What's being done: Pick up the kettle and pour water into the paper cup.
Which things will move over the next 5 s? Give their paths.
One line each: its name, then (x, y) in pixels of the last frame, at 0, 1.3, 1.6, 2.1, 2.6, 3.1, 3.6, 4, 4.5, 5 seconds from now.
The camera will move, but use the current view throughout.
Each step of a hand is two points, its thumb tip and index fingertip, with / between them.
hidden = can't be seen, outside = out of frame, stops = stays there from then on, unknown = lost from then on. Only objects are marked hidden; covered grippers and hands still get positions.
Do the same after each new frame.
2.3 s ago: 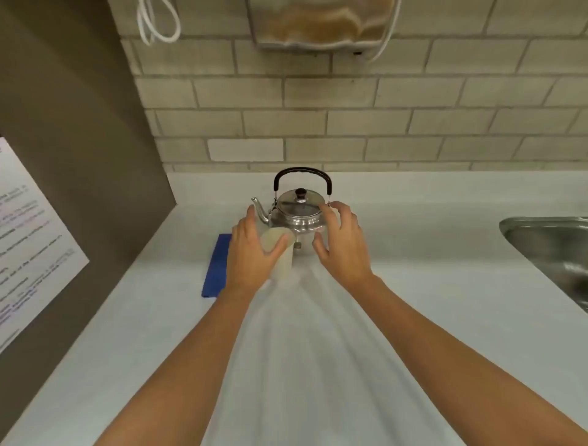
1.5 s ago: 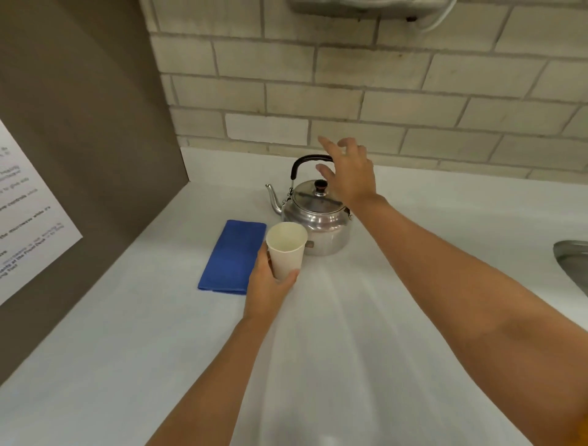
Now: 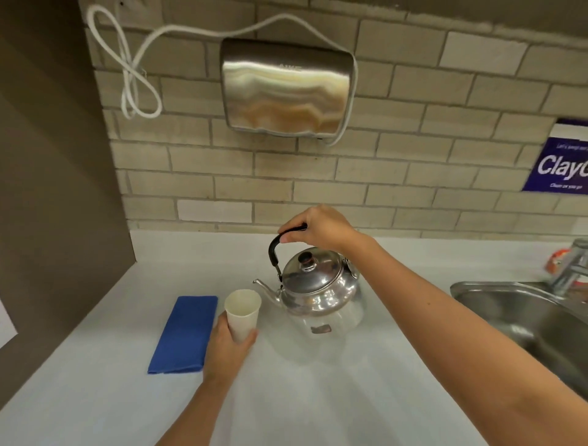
silver kettle with black handle: (318, 291) (324, 277) (326, 273) (326, 271) (325, 271) (316, 276) (311, 276) (318, 279) (314, 273) (274, 278)
right hand: (279, 239)/(278, 231) (261, 244)/(261, 235) (260, 241)/(260, 233) (259, 240)/(259, 232) (257, 244)/(257, 236) (247, 253)/(246, 245) (241, 254)/(241, 246) (255, 248)/(254, 240) (286, 215)/(284, 210) (260, 227)/(261, 225)

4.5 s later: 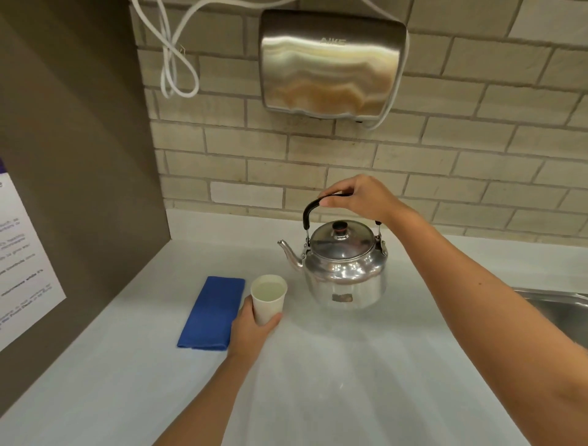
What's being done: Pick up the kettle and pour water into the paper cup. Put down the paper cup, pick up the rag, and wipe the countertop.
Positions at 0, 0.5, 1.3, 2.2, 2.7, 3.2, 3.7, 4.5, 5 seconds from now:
silver kettle with black handle: (344, 265) (302, 266) (293, 268) stops
folded blue rag: (212, 313) (212, 313) (212, 313) (220, 313) (199, 332) (229, 407) (371, 387) (366, 324) (361, 340)
left hand: (283, 314)/(262, 295) (281, 316)/(262, 298) (282, 316)/(261, 296) (221, 289)/(220, 278) (207, 312)/(215, 293) (236, 378)/(222, 350) (376, 360)/(350, 336) (377, 307)/(363, 290) (373, 321)/(360, 301)
right hand: (319, 202)/(317, 197) (291, 214)/(292, 212) (290, 218)/(290, 212) (323, 342)/(327, 322) (323, 342)/(327, 323) (358, 348)/(354, 327) (409, 342)/(396, 328) (415, 344)/(403, 324) (420, 337)/(409, 322)

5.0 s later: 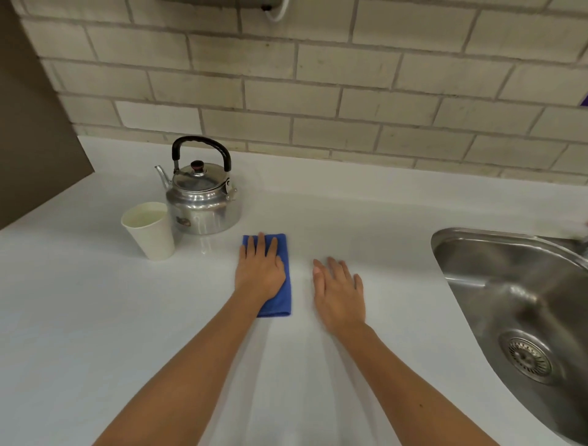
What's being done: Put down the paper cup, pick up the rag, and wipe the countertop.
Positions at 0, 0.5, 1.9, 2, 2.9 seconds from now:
folded blue rag: (268, 275) (262, 280) (93, 306) (59, 296) (121, 242)
left hand: (276, 255)/(270, 235) (270, 260)/(261, 240) (100, 281)/(90, 257) (67, 271)/(56, 250) (129, 223)/(133, 205)
right hand: (318, 272)/(317, 258) (309, 279)/(312, 265) (218, 270)/(231, 255) (220, 264)/(232, 250) (230, 250)/(239, 239)

